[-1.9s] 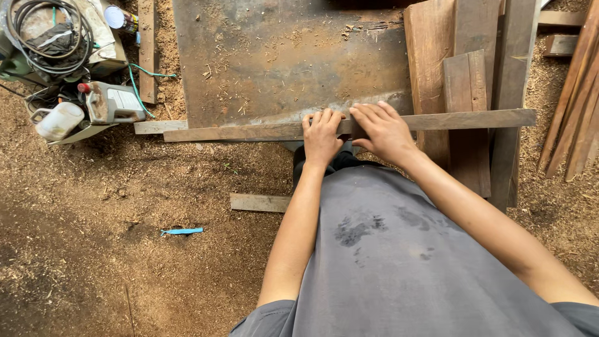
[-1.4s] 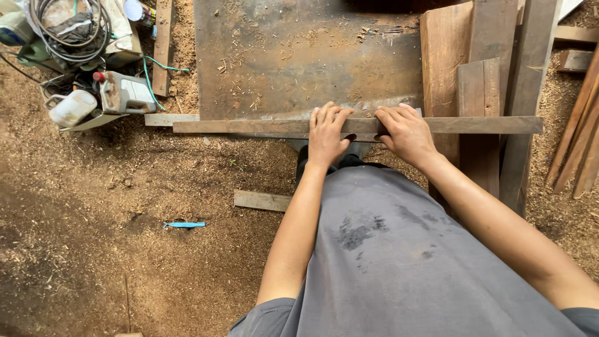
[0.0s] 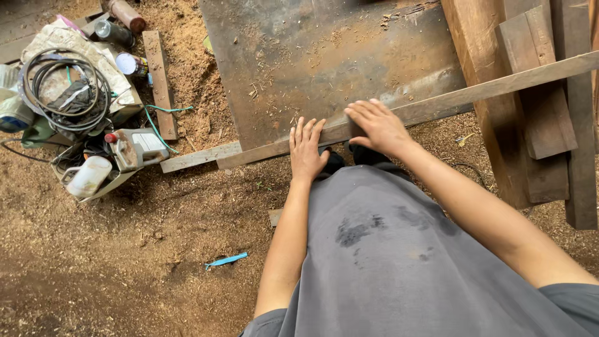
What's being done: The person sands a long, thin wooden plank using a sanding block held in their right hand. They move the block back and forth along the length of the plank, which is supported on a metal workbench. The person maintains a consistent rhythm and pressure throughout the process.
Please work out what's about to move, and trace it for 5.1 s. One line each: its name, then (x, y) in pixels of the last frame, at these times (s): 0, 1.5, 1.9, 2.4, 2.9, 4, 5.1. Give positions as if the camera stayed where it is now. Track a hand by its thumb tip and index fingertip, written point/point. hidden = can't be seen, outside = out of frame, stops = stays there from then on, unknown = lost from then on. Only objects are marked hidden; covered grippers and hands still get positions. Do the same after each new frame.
dark sanding block: (359, 125) (347, 127) (346, 127) (354, 124) (354, 125) (365, 113) (353, 116)
long thin wooden plank: (388, 117) (390, 117) (387, 117) (389, 115) (387, 116) (376, 111) (362, 114)
left hand: (326, 152)/(322, 120) (331, 147)/(330, 124) (332, 146)/(331, 123) (331, 144)/(332, 123) (338, 149)/(334, 116) (338, 138)/(331, 112) (343, 134)/(336, 109)
right hand: (350, 143)/(348, 107) (350, 143)/(344, 122) (351, 142)/(355, 131) (359, 133)/(361, 126) (358, 138)/(362, 128) (364, 131)/(354, 99) (353, 134)/(347, 100)

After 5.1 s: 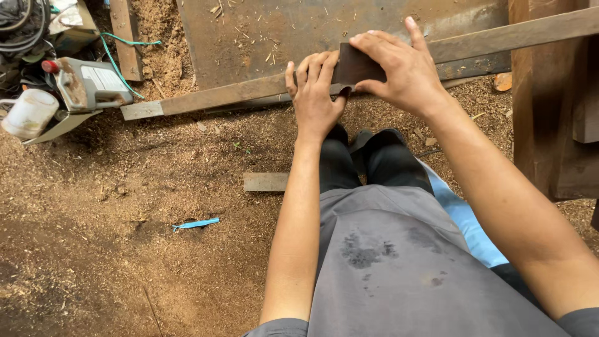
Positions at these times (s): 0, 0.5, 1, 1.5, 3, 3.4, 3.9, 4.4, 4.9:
dark sanding block: (360, 65) (360, 66) (364, 67) (347, 61) (476, 66) (515, 63) (534, 55) (531, 54) (571, 46)
long thin wooden plank: (373, 65) (372, 66) (367, 66) (356, 64) (402, 81) (412, 83) (415, 82) (411, 82) (408, 81)
left hand: (343, 92)/(337, 53) (336, 88)/(334, 52) (333, 92)/(332, 56) (337, 92)/(328, 49) (378, 111)/(383, 60) (431, 103)/(450, 56) (439, 94)/(452, 59) (440, 95)/(451, 57) (436, 94)/(449, 54)
right hand: (357, 91)/(355, 40) (361, 92)/(355, 41) (363, 92)/(355, 42) (347, 88)/(344, 37) (470, 89)/(474, 41) (513, 87)/(514, 40) (538, 76)/(536, 27) (534, 75)/(533, 29) (535, 72)/(552, 14)

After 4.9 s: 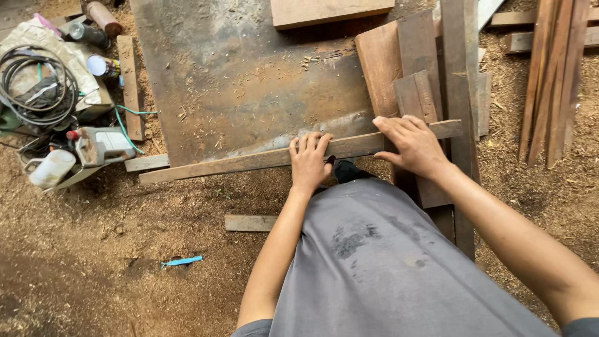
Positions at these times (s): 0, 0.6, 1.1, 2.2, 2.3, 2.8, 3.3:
dark sanding block: (395, 140) (352, 148) (379, 140) (376, 141) (391, 143) (371, 143) (349, 146)
left hand: (327, 162)/(329, 136) (327, 161)/(329, 139) (325, 162)/(328, 136) (361, 144)/(359, 122) (379, 148)/(374, 121) (369, 159)/(363, 125) (340, 161)/(336, 131)
right hand: (377, 155)/(377, 120) (352, 165)/(344, 130) (361, 157)/(369, 117) (378, 158)/(376, 126) (395, 162)/(392, 124) (373, 161)/(367, 126) (351, 162)/(344, 131)

